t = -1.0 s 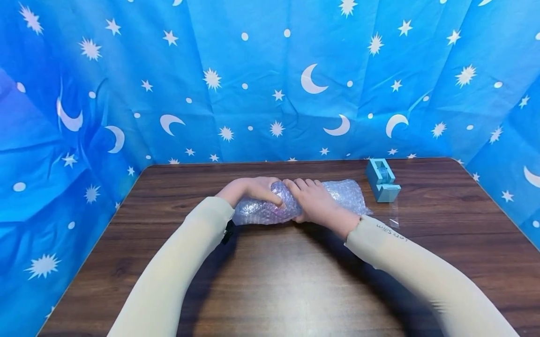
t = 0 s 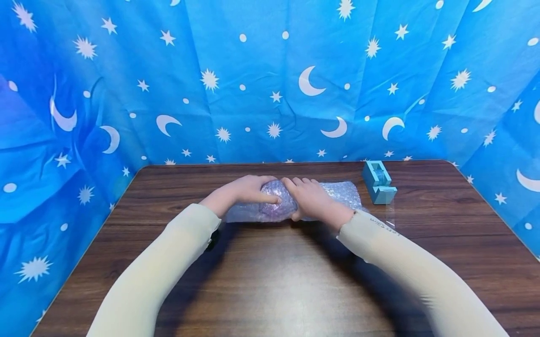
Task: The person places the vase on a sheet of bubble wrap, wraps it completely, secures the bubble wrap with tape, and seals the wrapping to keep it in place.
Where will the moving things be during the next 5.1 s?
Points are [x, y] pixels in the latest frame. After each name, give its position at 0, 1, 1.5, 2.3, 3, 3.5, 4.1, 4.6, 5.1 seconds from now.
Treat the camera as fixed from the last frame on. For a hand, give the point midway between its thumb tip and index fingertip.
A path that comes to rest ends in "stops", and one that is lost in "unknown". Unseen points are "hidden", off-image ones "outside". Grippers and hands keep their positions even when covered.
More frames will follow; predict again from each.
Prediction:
left hand: [266, 188] [266, 193] [265, 195] [267, 196] [268, 204] [269, 201] [268, 198] stops

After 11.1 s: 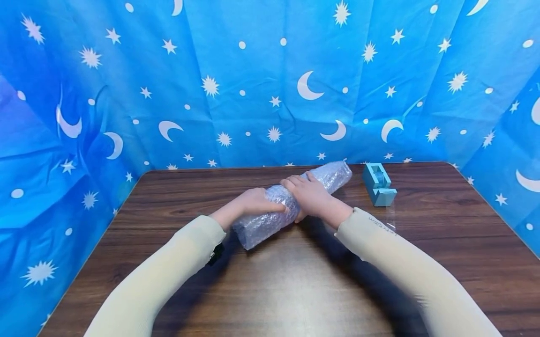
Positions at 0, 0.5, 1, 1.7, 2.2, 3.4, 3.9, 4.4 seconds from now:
left hand: [267, 201] [268, 193] [280, 202] [271, 194] [280, 209] [284, 216] stops
right hand: [277, 201] [278, 197] [277, 197] [269, 188] [270, 187] [278, 178] [320, 182] [370, 190]

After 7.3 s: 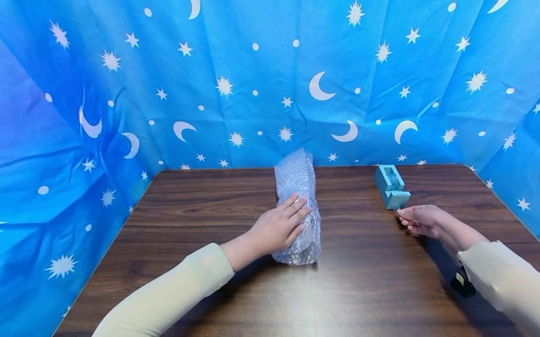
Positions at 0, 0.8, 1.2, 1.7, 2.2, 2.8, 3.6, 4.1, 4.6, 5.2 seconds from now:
strip of clear tape: hidden [382, 199] [367, 188] [335, 179] [312, 180] [297, 185] [295, 189] [297, 191] [300, 190] [304, 190]

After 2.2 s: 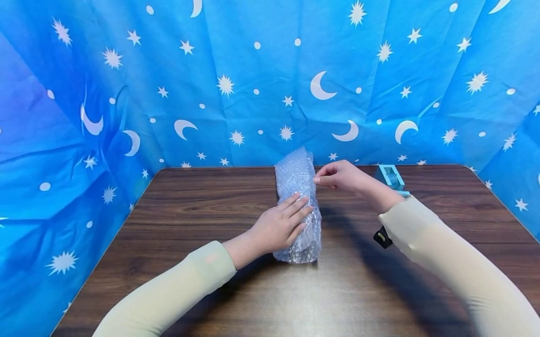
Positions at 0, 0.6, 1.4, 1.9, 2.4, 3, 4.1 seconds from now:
strip of clear tape: [313, 179] [298, 184] [296, 188] [297, 190] [300, 189] [305, 188] [309, 196]
right hand: [303, 181] [288, 185] [284, 188] [284, 188] [289, 189] [304, 189] [305, 200]

